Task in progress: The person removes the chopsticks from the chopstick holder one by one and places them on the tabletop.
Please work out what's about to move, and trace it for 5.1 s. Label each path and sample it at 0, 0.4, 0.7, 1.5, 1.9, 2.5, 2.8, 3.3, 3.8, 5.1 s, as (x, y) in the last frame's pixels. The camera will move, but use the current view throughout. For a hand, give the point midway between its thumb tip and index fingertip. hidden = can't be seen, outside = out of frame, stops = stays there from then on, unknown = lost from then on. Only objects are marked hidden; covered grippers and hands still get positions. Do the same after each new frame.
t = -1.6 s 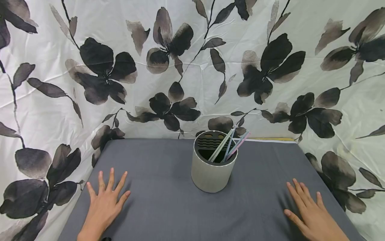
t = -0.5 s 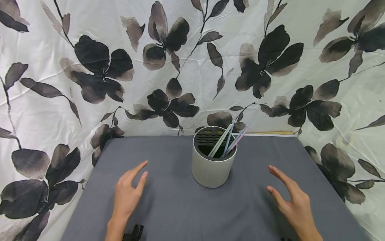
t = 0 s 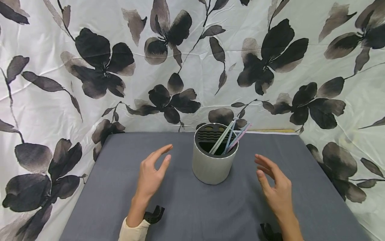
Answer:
pale green chopstick: (219, 141) (219, 141) (219, 141) (221, 139) (222, 139) (218, 139) (215, 137) (211, 129) (184, 121) (142, 167)
left hand: (175, 151) (190, 141) (201, 136) (226, 134) (229, 135) (226, 132) (223, 129) (216, 115) (185, 105) (148, 151)
right hand: (262, 163) (249, 153) (246, 148) (240, 147) stops

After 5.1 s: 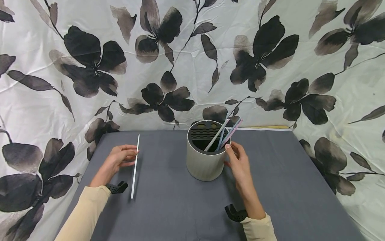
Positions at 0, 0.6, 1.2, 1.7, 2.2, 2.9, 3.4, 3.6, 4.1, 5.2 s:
pale green chopstick: (135, 166) (132, 176) (130, 178) (129, 178) stops
left hand: (142, 150) (137, 161) (137, 164) (147, 149) (173, 141) (207, 139) (219, 137) (219, 137) (220, 138) (217, 133)

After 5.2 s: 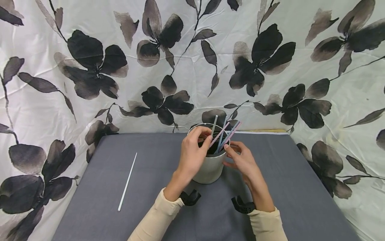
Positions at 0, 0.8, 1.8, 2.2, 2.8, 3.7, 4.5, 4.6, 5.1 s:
pale green chopstick: (212, 135) (204, 131) (170, 139) (161, 153) (149, 170) (143, 179) (143, 176) (143, 176) (143, 180)
left hand: (217, 135) (208, 123) (174, 129) (165, 140) (154, 155) (148, 167) (147, 169) (148, 168) (150, 164)

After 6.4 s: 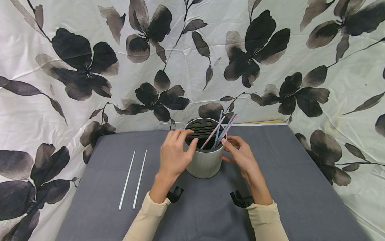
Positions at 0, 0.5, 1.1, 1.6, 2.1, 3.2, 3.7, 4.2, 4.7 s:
pink chopstick: (211, 136) (211, 136) (212, 134) (209, 132) (208, 124) (187, 119) (178, 134) (165, 151) (160, 169)
left hand: (199, 136) (217, 135) (218, 134) (216, 129) (214, 124) (194, 112) (186, 121) (172, 133) (166, 151)

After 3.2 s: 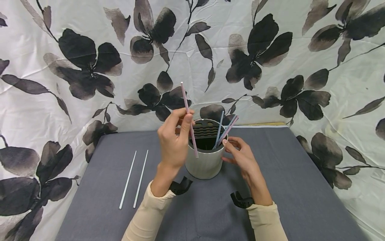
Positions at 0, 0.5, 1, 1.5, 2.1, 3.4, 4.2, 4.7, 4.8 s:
pink chopstick: (189, 120) (180, 135) (167, 151) (161, 169) (155, 177) (154, 173) hidden hidden hidden
left hand: (197, 114) (188, 122) (174, 133) (168, 151) (161, 163) (160, 165) (168, 152) (182, 141) (184, 139)

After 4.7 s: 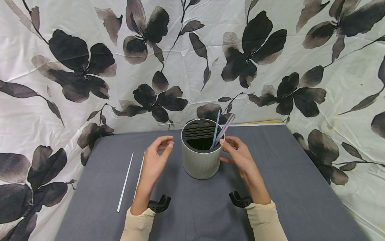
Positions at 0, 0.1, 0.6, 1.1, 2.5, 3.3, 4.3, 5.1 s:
blue chopstick: (215, 134) (215, 134) (215, 134) (215, 134) (207, 128) (186, 108) (162, 153) (163, 171)
left hand: (177, 142) (180, 140) (200, 133) (217, 131) (213, 121) (190, 101) (168, 139) (170, 159)

